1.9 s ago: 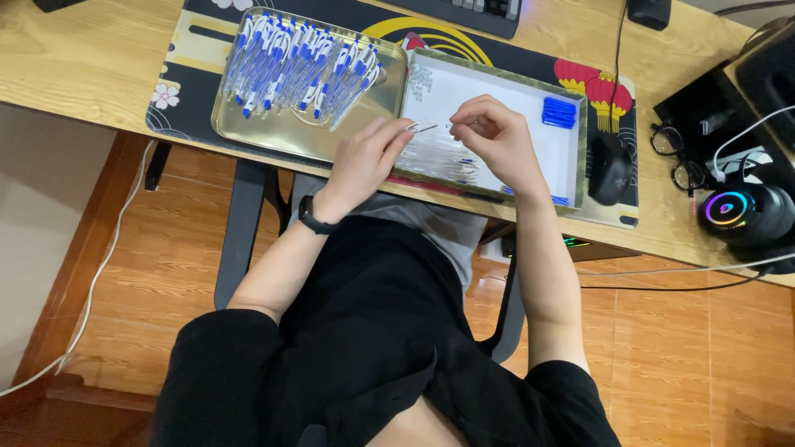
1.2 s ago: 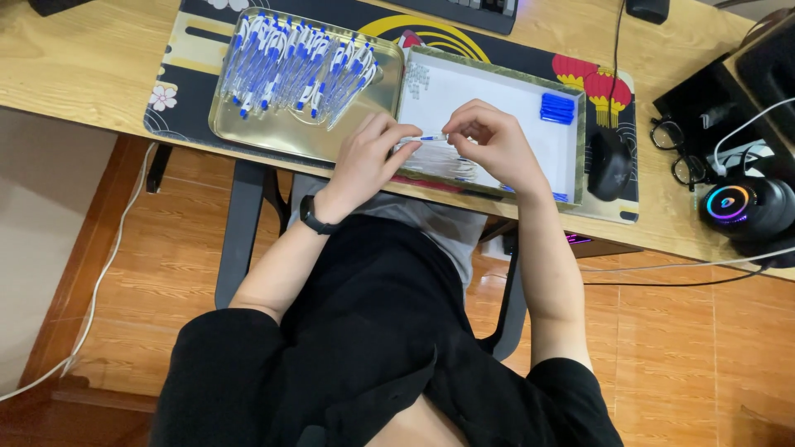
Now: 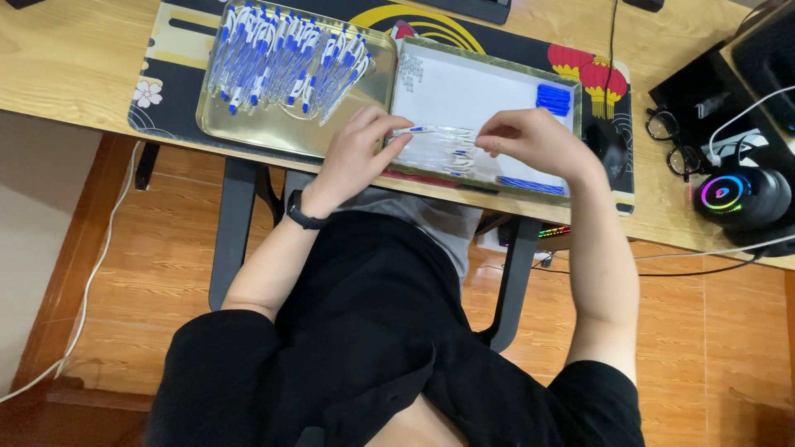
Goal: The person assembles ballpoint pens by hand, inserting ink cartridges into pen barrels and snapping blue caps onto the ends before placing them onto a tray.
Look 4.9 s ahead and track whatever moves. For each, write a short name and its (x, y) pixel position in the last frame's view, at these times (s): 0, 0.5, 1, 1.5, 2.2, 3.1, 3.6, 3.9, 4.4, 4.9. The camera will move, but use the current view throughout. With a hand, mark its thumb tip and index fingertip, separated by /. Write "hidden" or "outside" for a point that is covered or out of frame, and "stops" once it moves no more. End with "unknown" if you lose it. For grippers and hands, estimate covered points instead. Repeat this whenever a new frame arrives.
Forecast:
clear pen barrel with white and blue clip: (405, 130) (402, 131) (401, 132) (400, 130) (396, 118) (406, 153) (409, 156) (410, 158) (413, 160) (406, 145)
thin blue ink cartridge: hidden hidden hidden hidden (519, 178) (466, 154) (464, 156) (460, 158) (455, 162) (464, 146)
left hand: (409, 138)/(411, 128) (408, 137)/(412, 128) (408, 138)/(413, 128) (407, 135)/(410, 124) (399, 128)/(404, 114) (424, 154)/(439, 138) (427, 162)/(436, 152) (433, 164)/(439, 156) (435, 164)/(442, 156) (430, 148)/(435, 140)
right hand: (476, 148)/(478, 140) (527, 188)/(518, 183) (529, 188)/(523, 186) (532, 192)/(525, 189) (533, 187)/(523, 181) (475, 159)/(462, 151) (473, 157)/(460, 151) (472, 160)/(459, 153) (463, 165)/(451, 157) (514, 119)/(504, 100)

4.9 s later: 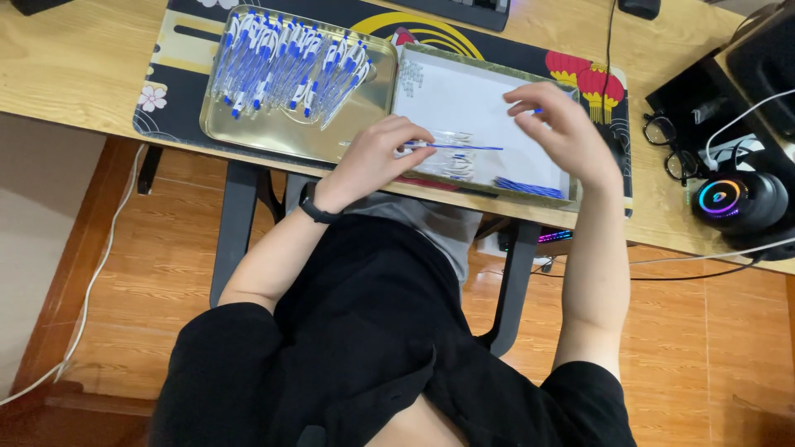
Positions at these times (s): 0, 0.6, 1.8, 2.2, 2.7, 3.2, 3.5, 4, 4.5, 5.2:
clear pen barrel with white and blue clip: (405, 147) (383, 105) (396, 125) (397, 127) (418, 150) (421, 167) (422, 175) (424, 182) (420, 173) (427, 178)
blue pen cap: hidden hidden hidden (545, 110) (506, 135) (482, 175) (454, 183) (468, 191) (459, 175) (447, 179)
left hand: (429, 149)/(434, 142) (399, 106)/(406, 92) (404, 129)/(415, 118) (406, 131)/(416, 120) (432, 154)/(441, 142) (441, 176)/(449, 164) (442, 183)/(451, 173) (446, 188)/(448, 181) (440, 178)/(443, 171) (446, 185)/(447, 167)
right hand: (511, 121)/(502, 102) (553, 132)/(549, 133) (548, 123)/(548, 127) (545, 139)/(543, 130) (514, 138)/(515, 132) (487, 171)/(480, 153) (452, 185)/(451, 174) (450, 190)/(454, 183) (466, 179)/(464, 164) (448, 180)/(447, 172)

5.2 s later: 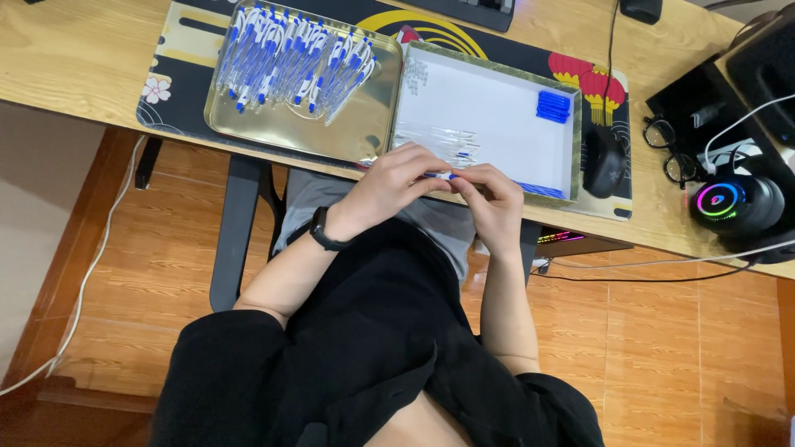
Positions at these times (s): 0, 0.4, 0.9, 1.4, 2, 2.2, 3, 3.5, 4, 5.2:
clear pen barrel with white and blue clip: (434, 176) (433, 175) (448, 176) (446, 182) (450, 184) (452, 177) (449, 182) (450, 181) (444, 167) (384, 98)
blue pen cap: (453, 178) (450, 176) (478, 185) (477, 190) (477, 196) (479, 188) hidden hidden (476, 173) (412, 78)
left hand: (453, 183)/(455, 166) (450, 186)/(453, 159) (439, 173)/(447, 166) (438, 173)/(443, 174) (441, 176)/(449, 176) (440, 176)/(453, 171) (437, 171)/(447, 169) (439, 172)/(448, 172) (425, 165)/(440, 162) (378, 112)/(382, 96)
right hand: (455, 178)/(454, 171) (450, 179)/(450, 170) (482, 183)/(468, 173) (474, 193)/(460, 187) (486, 191)/(460, 184) (502, 186)/(461, 170) (483, 188)/(456, 179) (477, 188)/(457, 181) (642, 146)/(638, 137) (601, 169)/(628, 147)

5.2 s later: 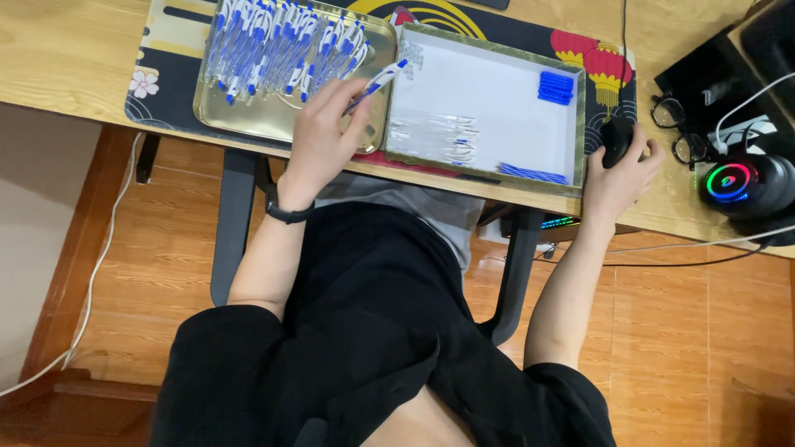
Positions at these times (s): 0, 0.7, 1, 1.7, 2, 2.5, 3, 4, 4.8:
clear pen barrel with white and blue clip: (374, 86) (301, 59) hidden hidden hidden hidden hidden hidden hidden
black computer mouse: (616, 142) (593, 135) (593, 134) (591, 137) (595, 136) (602, 133) (601, 134) (599, 131) (606, 143)
left hand: (368, 101)/(372, 84) (303, 74)/(296, 48) (265, 55)/(264, 43) (329, 59)/(319, 50) (341, 79)/(342, 74) (370, 104)/(375, 100) (367, 110)/(371, 100) (367, 110)/(370, 107) (370, 106)/(376, 102)
right hand: (605, 152)/(634, 128) (587, 143)/(611, 118) (587, 143)/(608, 118) (584, 143)/(602, 118) (580, 144)/(607, 115) (590, 144)/(622, 115) (591, 142)/(614, 115) (589, 141)/(614, 111) (645, 131)/(656, 113)

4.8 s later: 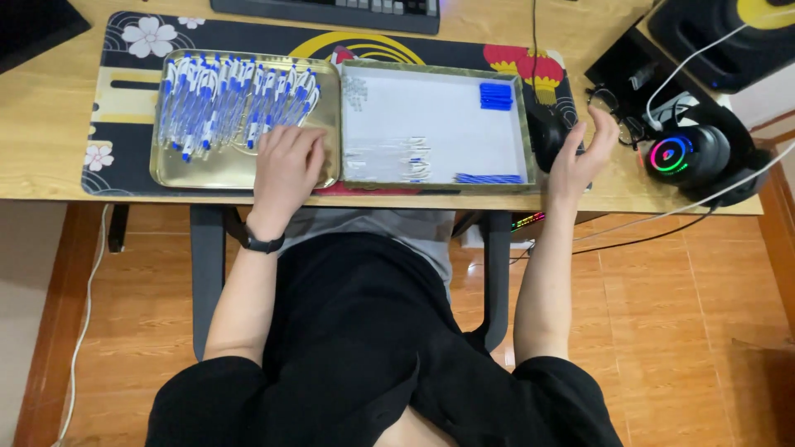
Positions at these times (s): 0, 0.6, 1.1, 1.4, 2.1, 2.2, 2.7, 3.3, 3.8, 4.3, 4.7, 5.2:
clear pen barrel with white clip: hidden hidden hidden hidden hidden hidden hidden hidden hidden hidden (394, 138) (362, 147)
left hand: (320, 142)/(325, 138) (322, 144)/(325, 139) (321, 146)/(324, 142) (322, 145)/(325, 142) (321, 144)/(325, 141) (321, 144)/(325, 141) (323, 144)/(326, 139) (330, 149)/(331, 142) (329, 150)/(327, 144) (328, 149)/(329, 143) (325, 144)/(327, 140) (343, 147)/(343, 136)
right hand: (577, 123)/(583, 106) (459, 174)/(460, 167) (521, 116)/(521, 115) (540, 119)/(563, 94) (541, 132)/(560, 113) (540, 132)/(561, 113) (541, 133)/(563, 112) (542, 131)/(562, 111) (495, 118)/(494, 106) (402, 145)/(400, 136) (403, 139)/(404, 132) (371, 151)/(362, 144)

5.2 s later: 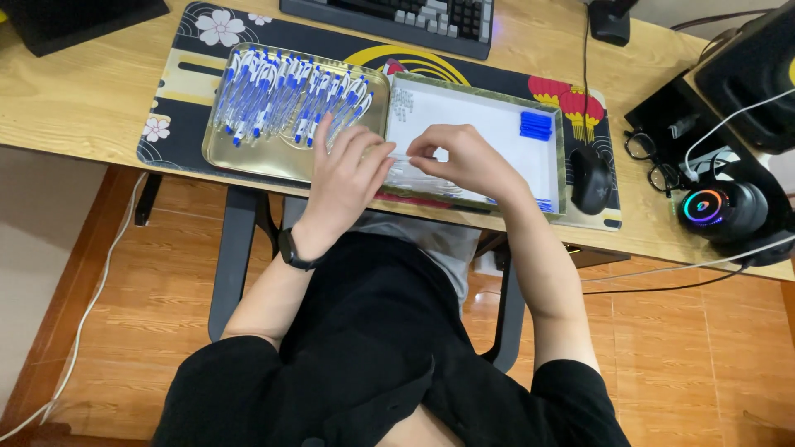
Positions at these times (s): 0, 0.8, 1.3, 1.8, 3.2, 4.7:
clear pen barrel with white clip: (407, 158) (387, 149) (388, 151) (384, 146) (386, 168) (386, 167)
small metal pen spring: hidden hidden (418, 100) (435, 122) (412, 159) (413, 158)
left hand: (390, 154)/(392, 144) (387, 157)/(383, 150) (386, 157)/(385, 151) (384, 155)/(385, 142) (395, 175)/(399, 151) (383, 169)/(401, 147)
right hand: (415, 163)/(408, 155) (420, 110)/(417, 100) (420, 101)/(418, 102) (434, 120)/(437, 114) (411, 152)/(408, 147) (419, 159)/(413, 153)

